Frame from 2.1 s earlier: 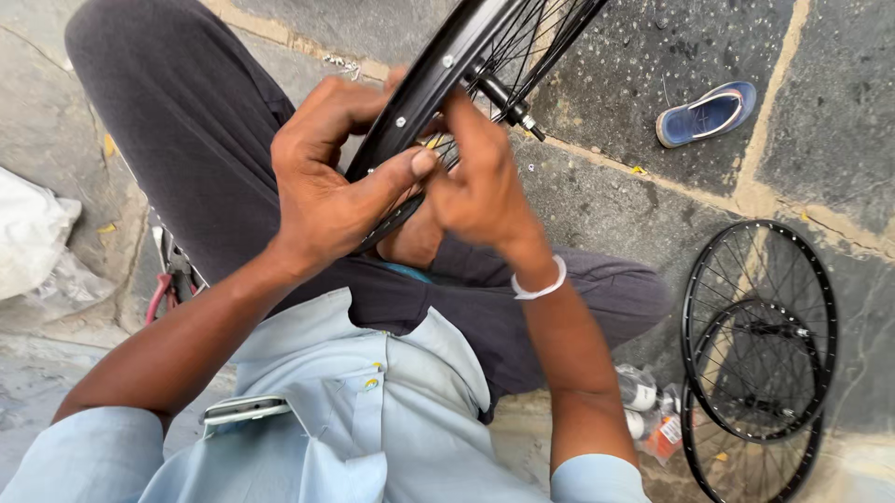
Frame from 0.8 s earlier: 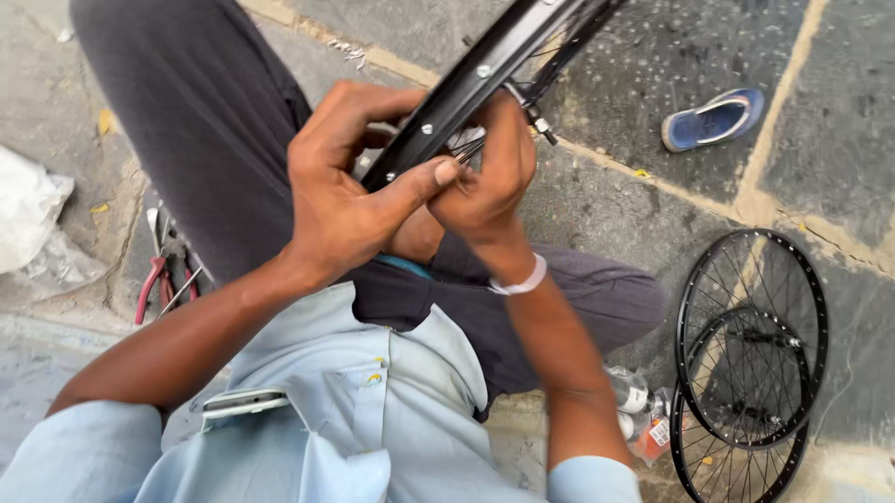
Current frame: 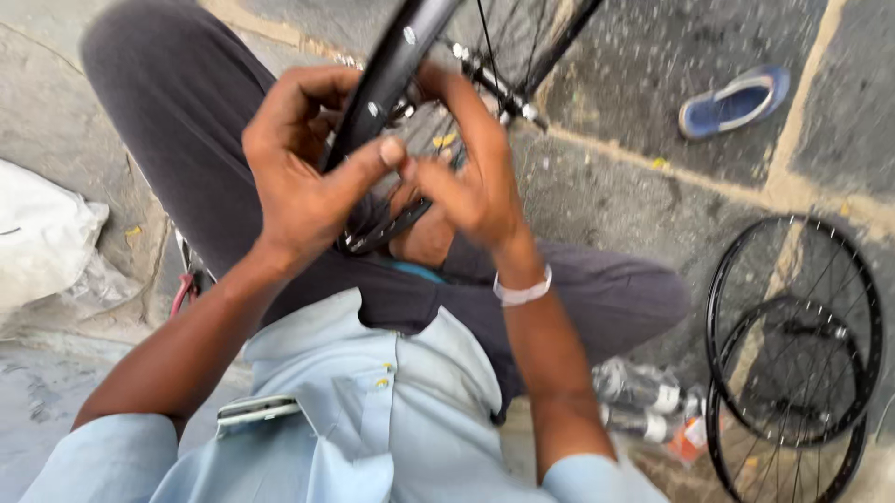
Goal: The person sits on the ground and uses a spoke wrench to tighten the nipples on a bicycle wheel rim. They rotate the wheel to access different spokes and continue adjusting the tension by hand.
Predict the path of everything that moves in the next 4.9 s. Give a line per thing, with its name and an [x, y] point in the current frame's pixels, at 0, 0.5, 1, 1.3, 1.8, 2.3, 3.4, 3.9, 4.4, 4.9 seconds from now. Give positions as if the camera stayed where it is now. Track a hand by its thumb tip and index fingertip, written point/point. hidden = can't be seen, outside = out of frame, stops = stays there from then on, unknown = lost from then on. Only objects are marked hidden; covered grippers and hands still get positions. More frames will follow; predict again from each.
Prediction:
black spoked bicycle wheel: [475, 73] [488, 82] [500, 81] [491, 85] [494, 80] [479, 76] [485, 95] [486, 78] [464, 74] [475, 65]
small metal spoke wrench: [403, 112] [397, 127] [416, 116] [421, 123] [415, 117] hidden hidden [433, 114] hidden hidden
left hand: [395, 146]/[364, 102] [404, 158]/[395, 87] [413, 160]/[397, 97] [416, 157]/[393, 117] [411, 150]/[395, 104] [423, 148]/[414, 78] [398, 147]/[387, 73] [415, 156]/[387, 75] [409, 157]/[398, 93] [424, 157]/[400, 82]
right hand: [416, 150]/[421, 85] [404, 139]/[421, 107] [389, 116]/[430, 96] [418, 143]/[429, 93] [409, 136]/[423, 79] [406, 142]/[432, 109] [382, 113]/[416, 60] [385, 122]/[432, 93] [397, 130]/[431, 113] [392, 121]/[439, 87]

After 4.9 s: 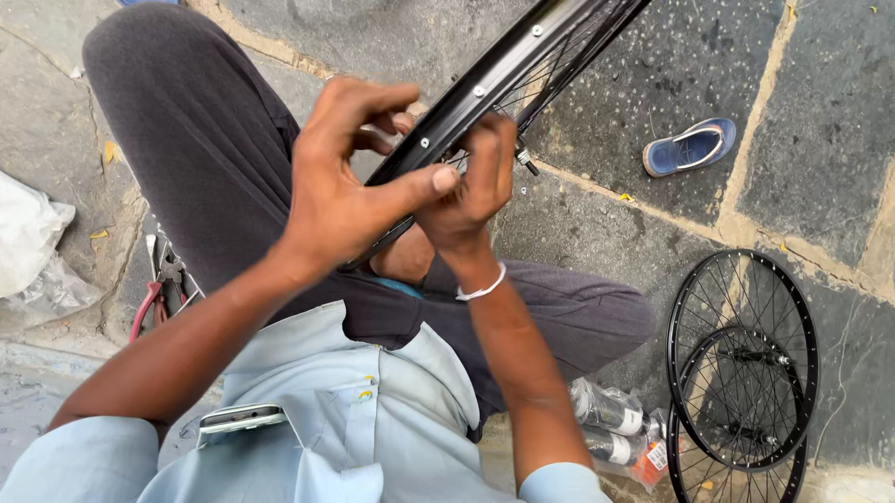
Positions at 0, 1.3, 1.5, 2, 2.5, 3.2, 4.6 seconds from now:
black spoked bicycle wheel: [501, 105] [519, 120] [522, 116] [505, 123] [510, 121] [510, 105] [497, 121]
small metal spoke wrench: hidden [410, 165] [424, 161] [433, 172] [426, 171] hidden [446, 163]
left hand: [447, 179]/[432, 112] [414, 174]/[400, 143] [422, 178]/[400, 142] [424, 186]/[417, 131] [420, 191]/[420, 139] [425, 178]/[401, 143] [432, 177]/[413, 136]
right hand: [416, 145]/[462, 120] [421, 174]/[427, 141] [409, 165]/[424, 124] [438, 184]/[440, 168] [420, 190]/[426, 144] [415, 155]/[444, 133] [427, 159]/[448, 117]

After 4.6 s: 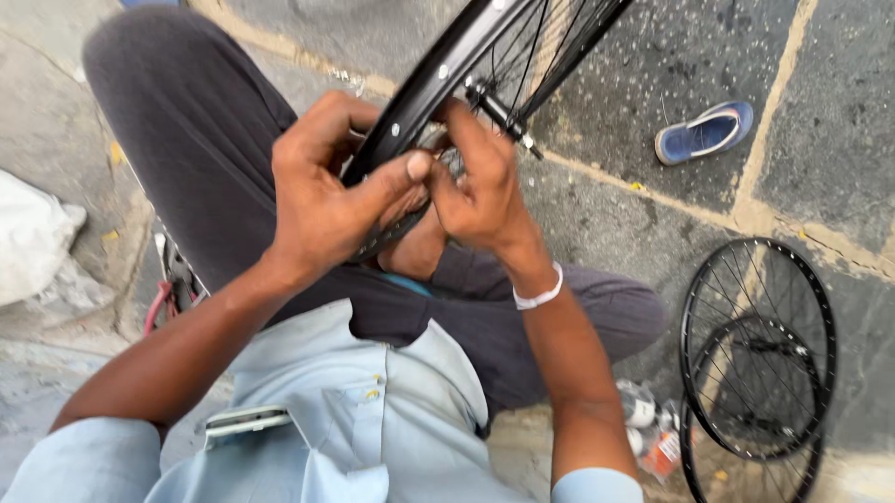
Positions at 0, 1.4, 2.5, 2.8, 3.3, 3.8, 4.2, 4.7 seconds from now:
black spoked bicycle wheel: [489, 101] [483, 84] [472, 94] [484, 86] [473, 80] [484, 102] [497, 99] [498, 106]
small metal spoke wrench: [439, 148] [432, 115] [441, 149] [454, 130] [474, 102] [455, 155] [474, 147] [465, 165]
left hand: [423, 163]/[402, 121] [408, 144]/[379, 90] [423, 174]/[414, 117] [433, 176]/[413, 108] [448, 128]/[430, 65] [436, 164]/[421, 95] [441, 160]/[430, 90] [441, 171]/[430, 101]
right hand: [419, 145]/[438, 100] [436, 145]/[447, 93] [412, 162]/[443, 108] [412, 137]/[458, 114] [455, 135]/[491, 99] [428, 134]/[459, 107] [417, 131]/[464, 113] [416, 136]/[461, 126]

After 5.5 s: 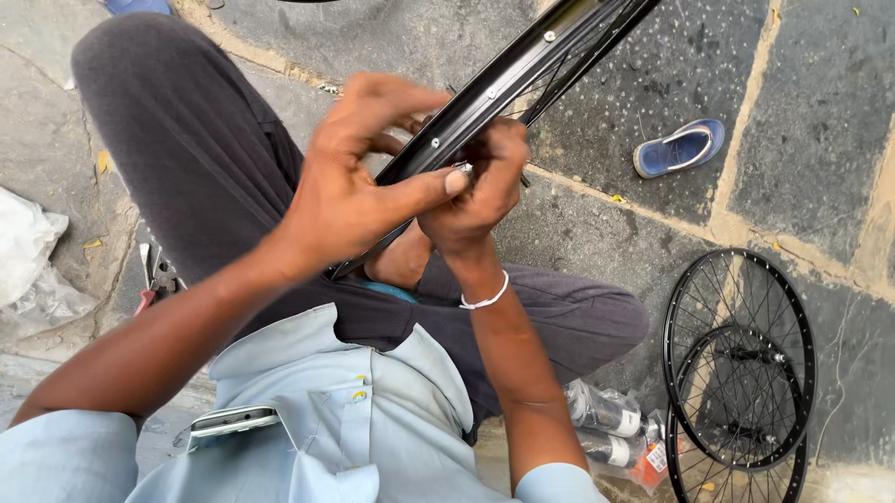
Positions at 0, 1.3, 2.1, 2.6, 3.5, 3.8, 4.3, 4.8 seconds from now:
black spoked bicycle wheel: [496, 109] [480, 105] [477, 110] [476, 105] [484, 115] [489, 110] [483, 113] [506, 117]
small metal spoke wrench: [464, 168] [401, 153] [420, 164] hidden hidden [469, 154] [427, 162] hidden
left hand: [452, 185]/[441, 111] [398, 175]/[373, 135] [413, 193]/[413, 138] [422, 188]/[410, 149] [442, 185]/[432, 129] [443, 155]/[427, 103] [421, 181]/[394, 141] [405, 178]/[376, 133]
right hand: [432, 147]/[469, 125] [412, 153]/[408, 138] [390, 173]/[428, 151] [416, 172]/[442, 137] [419, 187]/[463, 159] [453, 155]/[475, 122] [412, 166]/[412, 111] [403, 163]/[399, 116]

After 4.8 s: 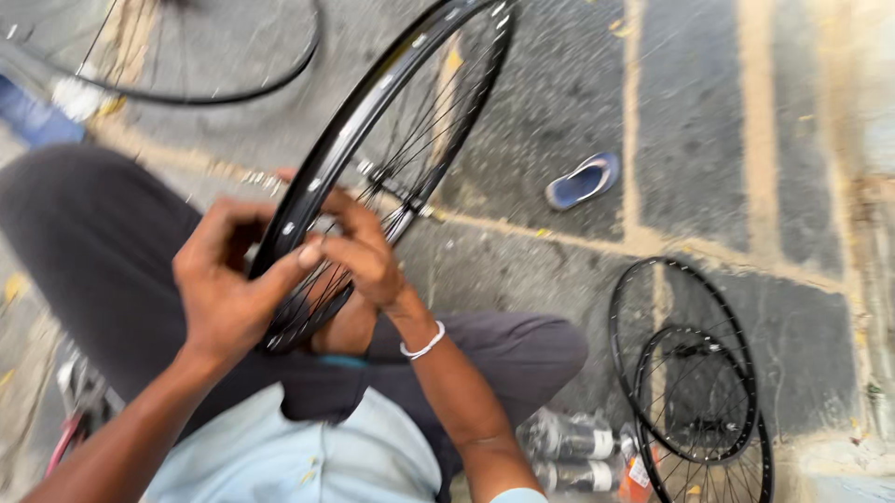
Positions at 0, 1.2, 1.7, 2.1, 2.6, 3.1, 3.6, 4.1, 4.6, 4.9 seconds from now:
black spoked bicycle wheel: [394, 179] [387, 172] [361, 183] [361, 183] [376, 175] [384, 179] [372, 177] [362, 187] [356, 176] [365, 186]
small metal spoke wrench: hidden hidden hidden hidden hidden hidden hidden hidden [367, 203] [331, 233]
left hand: [314, 246]/[281, 212] [343, 251]/[312, 208] [347, 255]/[317, 209] [350, 216]/[327, 173] [316, 232]/[284, 198] [323, 240]/[295, 218] [333, 247]/[316, 208] [337, 248]/[301, 207] [341, 224]/[322, 172] [312, 251]/[277, 204]
right hand: [312, 233]/[302, 194] [317, 238]/[348, 216] [340, 239]/[347, 196] [358, 224]/[354, 220] [329, 239]/[320, 185] [325, 232]/[318, 194] [335, 237]/[343, 193] [320, 237]/[350, 202] [368, 225]/[371, 204] [322, 237]/[329, 199]

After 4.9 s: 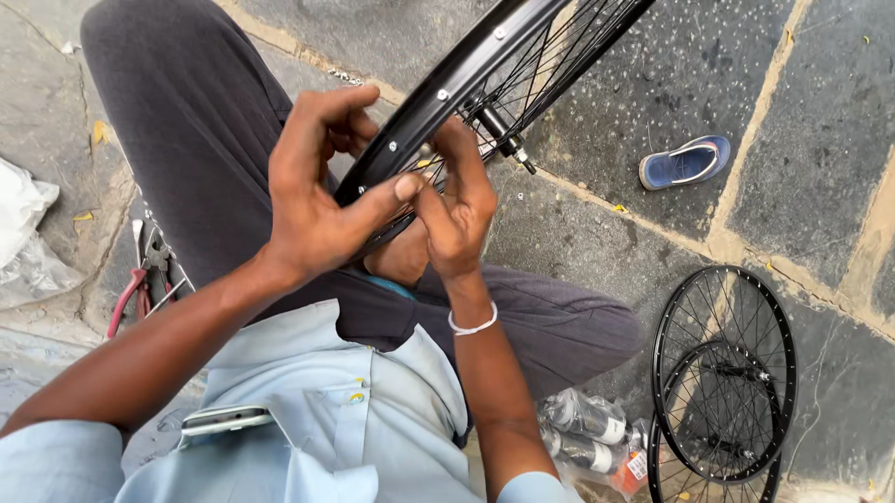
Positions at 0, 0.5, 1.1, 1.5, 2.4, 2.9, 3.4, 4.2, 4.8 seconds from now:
black spoked bicycle wheel: [489, 117] [488, 119] [491, 116] [498, 124] [488, 98] [500, 104] [500, 113] [490, 118] [483, 121]
small metal spoke wrench: [427, 161] [429, 163] [445, 166] [438, 169] [441, 137] [427, 125] [426, 151] [447, 158] hidden
left hand: [409, 181]/[385, 116] [420, 182]/[390, 131] [426, 183]/[409, 134] [433, 184]/[417, 125] [425, 163]/[399, 115] [416, 158]/[388, 131] [426, 167]/[404, 128] [434, 178]/[425, 131] [434, 187]/[430, 145]
right hand: [416, 163]/[433, 120] [422, 160]/[443, 127] [413, 155]/[439, 122] [429, 163]/[444, 118] [437, 162]/[452, 127] [441, 148]/[435, 123] [427, 162]/[431, 127] [429, 157]/[458, 146] [417, 188]/[442, 151]

